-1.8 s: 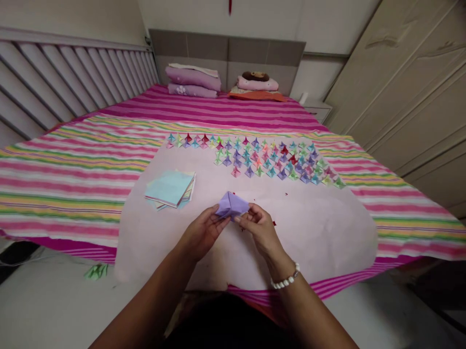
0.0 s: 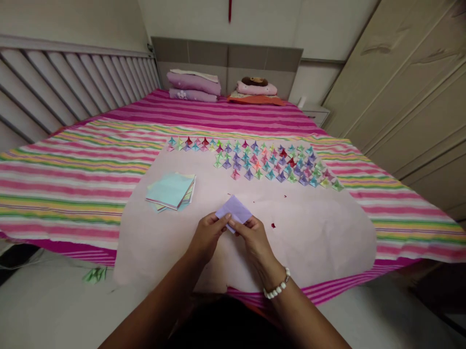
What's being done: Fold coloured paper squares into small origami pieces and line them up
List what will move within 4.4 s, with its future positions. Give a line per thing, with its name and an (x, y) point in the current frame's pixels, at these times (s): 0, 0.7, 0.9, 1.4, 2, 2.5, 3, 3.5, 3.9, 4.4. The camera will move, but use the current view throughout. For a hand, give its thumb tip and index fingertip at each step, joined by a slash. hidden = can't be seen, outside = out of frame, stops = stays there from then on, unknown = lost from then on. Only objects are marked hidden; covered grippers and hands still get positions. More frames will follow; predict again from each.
left hand: (233, 214)/(235, 218) (236, 218)/(236, 212) (234, 218)/(235, 213) (232, 223)/(224, 196) (229, 221)/(232, 207) (228, 221)/(232, 216) (229, 225)/(232, 218) (224, 223)/(234, 223) (228, 226)/(232, 218) (221, 225)/(236, 224)
right hand: (230, 220)/(232, 219) (239, 216)/(242, 219) (238, 216)/(241, 217) (238, 219)/(242, 218) (234, 223)/(237, 223) (234, 224)/(236, 224) (233, 226)/(235, 223) (237, 225)/(236, 219) stops

